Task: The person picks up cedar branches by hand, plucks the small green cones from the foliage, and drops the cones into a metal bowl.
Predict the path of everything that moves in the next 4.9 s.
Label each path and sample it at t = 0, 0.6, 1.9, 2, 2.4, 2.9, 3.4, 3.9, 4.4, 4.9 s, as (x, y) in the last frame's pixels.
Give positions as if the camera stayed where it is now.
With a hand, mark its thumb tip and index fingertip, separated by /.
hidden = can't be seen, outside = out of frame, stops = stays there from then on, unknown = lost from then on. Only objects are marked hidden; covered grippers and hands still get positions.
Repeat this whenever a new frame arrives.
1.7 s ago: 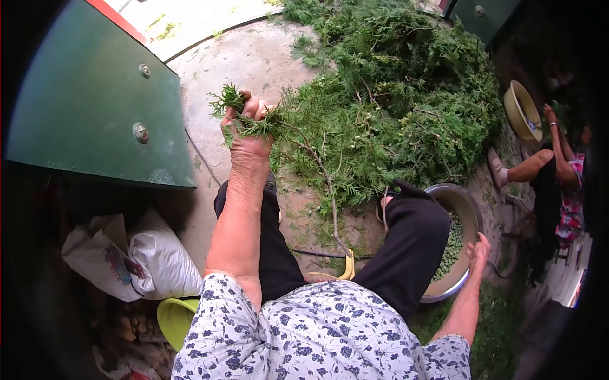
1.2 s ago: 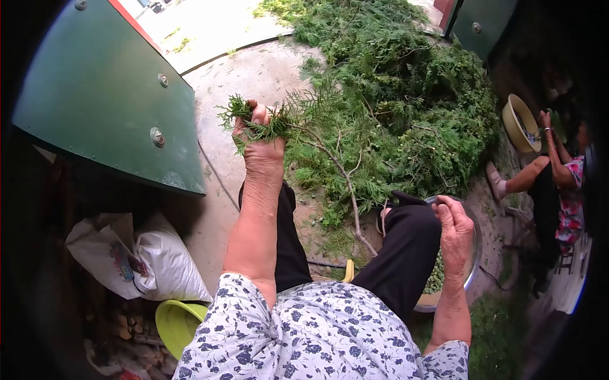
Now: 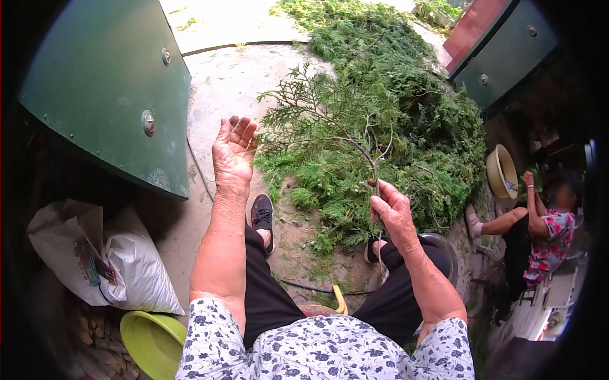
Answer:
long forked cedar branch with sparse foliage: (352, 141) (354, 155) (366, 152) (367, 154) (372, 140) stops
leafy cedar branch with green cones: (319, 197) (319, 197) (319, 197) (319, 197) (319, 197) (328, 187) (357, 173) (369, 174) (364, 171) (363, 175)
left hand: (223, 120)/(235, 119) (225, 120)/(233, 120) (247, 115)/(253, 115) (251, 115)/(257, 115) (268, 114)/(276, 115) (276, 114)/(283, 114) (329, 144)/(327, 125) (371, 161)/(375, 141) (368, 149)/(364, 158) (368, 155)/(367, 155)
right hand: (374, 195)/(371, 183) (365, 198)/(360, 191) (361, 192)/(359, 193) (358, 199)/(355, 199) (320, 174)/(322, 171) (347, 169)/(343, 169) (391, 155)/(386, 156) (395, 148)/(386, 145) (381, 148)/(381, 140) (381, 149)/(376, 151)

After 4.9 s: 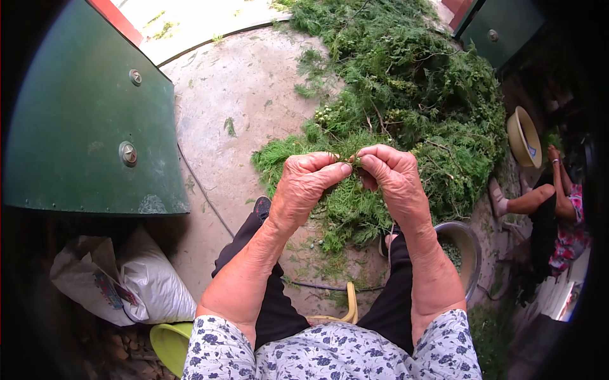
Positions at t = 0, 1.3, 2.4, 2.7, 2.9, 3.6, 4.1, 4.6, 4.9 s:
leafy cedar branch with green cones: (351, 184) (358, 169) (351, 171) (339, 157) (343, 160) (354, 168) (349, 166) (349, 177) (343, 173)
left hand: (345, 169)/(346, 168) (346, 166)/(352, 136) (330, 161)/(334, 132) (317, 155)/(326, 140) (322, 157)/(331, 144) (343, 163)/(346, 164) (345, 164)/(344, 168) (341, 166)/(342, 170) (335, 162)/(335, 165)
right hand: (363, 160)/(357, 160) (358, 163)/(360, 149) (353, 156)/(352, 151) (370, 145)/(364, 138) (375, 143)/(367, 137) (362, 152)/(360, 143) (355, 160)/(355, 150) (349, 168)/(352, 161) (355, 161)/(362, 154)

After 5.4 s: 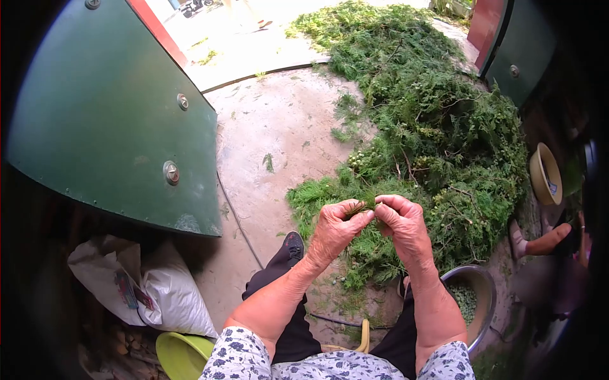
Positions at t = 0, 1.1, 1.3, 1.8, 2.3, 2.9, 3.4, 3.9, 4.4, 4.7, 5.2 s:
leafy cedar branch with green cones: (369, 220) (371, 368) outside (316, 353) (325, 334) (322, 326) (338, 315) (352, 314) (346, 315) (347, 313) (341, 302)
left hand: (371, 213)/(367, 218) (381, 346)/(382, 345) (358, 371)/(356, 371) (258, 322)/(265, 323) (271, 309)/(270, 314) (302, 304)/(307, 306) (336, 294)/(324, 276) (348, 295)/(340, 290) (346, 296)/(350, 302) (343, 302)/(345, 297) (339, 292)/(336, 286)
right hand: (380, 206)/(377, 203) (388, 356)/(396, 356) (451, 346)/(458, 342) (495, 315)/(500, 311) (380, 338)/(383, 328) (325, 340)/(324, 335) (353, 331)/(350, 326) (359, 331)/(355, 325) (346, 339)/(342, 337) (343, 341)/(337, 339) (379, 317)/(377, 308)

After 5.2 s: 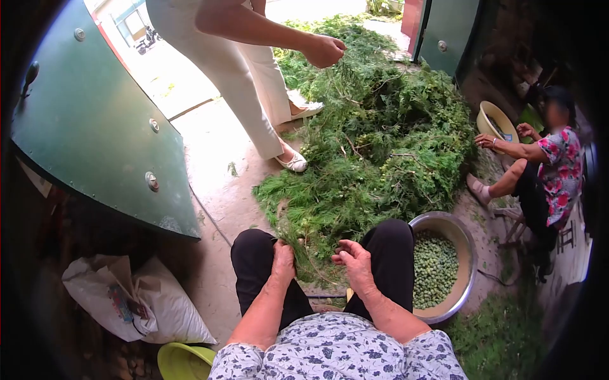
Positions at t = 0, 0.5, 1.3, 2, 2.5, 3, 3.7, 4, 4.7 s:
leafy cedar branch with green cones: (306, 249) (312, 245) (328, 229) (328, 232) (314, 240) (317, 248) (320, 260) stops
left hand: (302, 238)/(298, 235) (309, 238)/(304, 235) (297, 236)/(286, 222) (317, 249)/(314, 245) (307, 239)/(307, 237) (309, 244)/(310, 249) (325, 258)/(321, 262) (323, 261)/(320, 261) (317, 256)/(317, 260)
right hand: (342, 251)/(337, 243) (313, 273)/(317, 274) (331, 253)/(334, 253) (328, 251)/(331, 244) (315, 263)/(319, 258) (324, 247)/(327, 240) (324, 251)/(324, 252) (330, 249)/(328, 252) (322, 250)/(322, 248)

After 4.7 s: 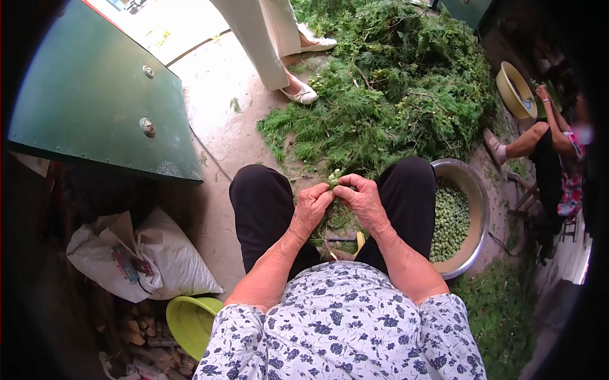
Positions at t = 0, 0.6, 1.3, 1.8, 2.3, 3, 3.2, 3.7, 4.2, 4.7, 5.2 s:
leafy cedar branch with green cones: (335, 201) (335, 203) (336, 207) (333, 205) (337, 209) stops
right hand: (337, 187)/(336, 184) (345, 182)/(341, 180) (339, 197)/(339, 190) (347, 187)/(349, 182) (345, 184)/(343, 182) (340, 193)/(337, 187) (336, 196)/(336, 191) (339, 191)/(343, 191) (340, 190)/(342, 189) (343, 190)/(347, 187) (408, 172)/(406, 168)

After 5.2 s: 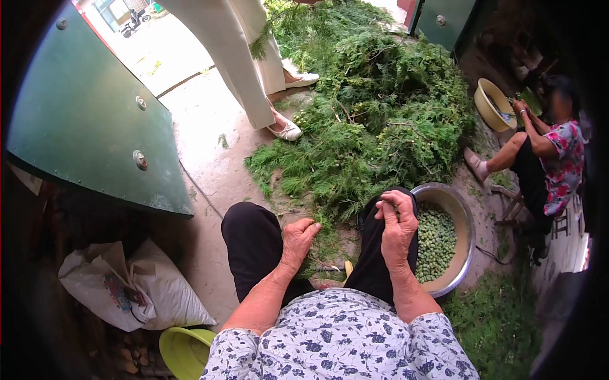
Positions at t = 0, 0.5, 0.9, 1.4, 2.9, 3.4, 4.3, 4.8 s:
leafy cedar branch with green cones: (324, 243) (324, 241) (324, 241) (319, 245) (313, 216) (321, 214) (303, 214) (316, 218)
left hand: (319, 225)/(314, 226) (317, 223)/(311, 226) (316, 221)/(309, 227) (314, 220)/(308, 226) (293, 200)/(294, 197) (302, 209)/(299, 202) (312, 217)/(311, 217) (322, 227)/(322, 227)
right hand: (387, 203)/(384, 199) (452, 222)/(454, 215) (457, 222)/(460, 212) (318, 248)/(324, 242) (324, 243)/(324, 230) (327, 234)/(324, 225) (321, 237)/(323, 223) (323, 222)/(326, 216)

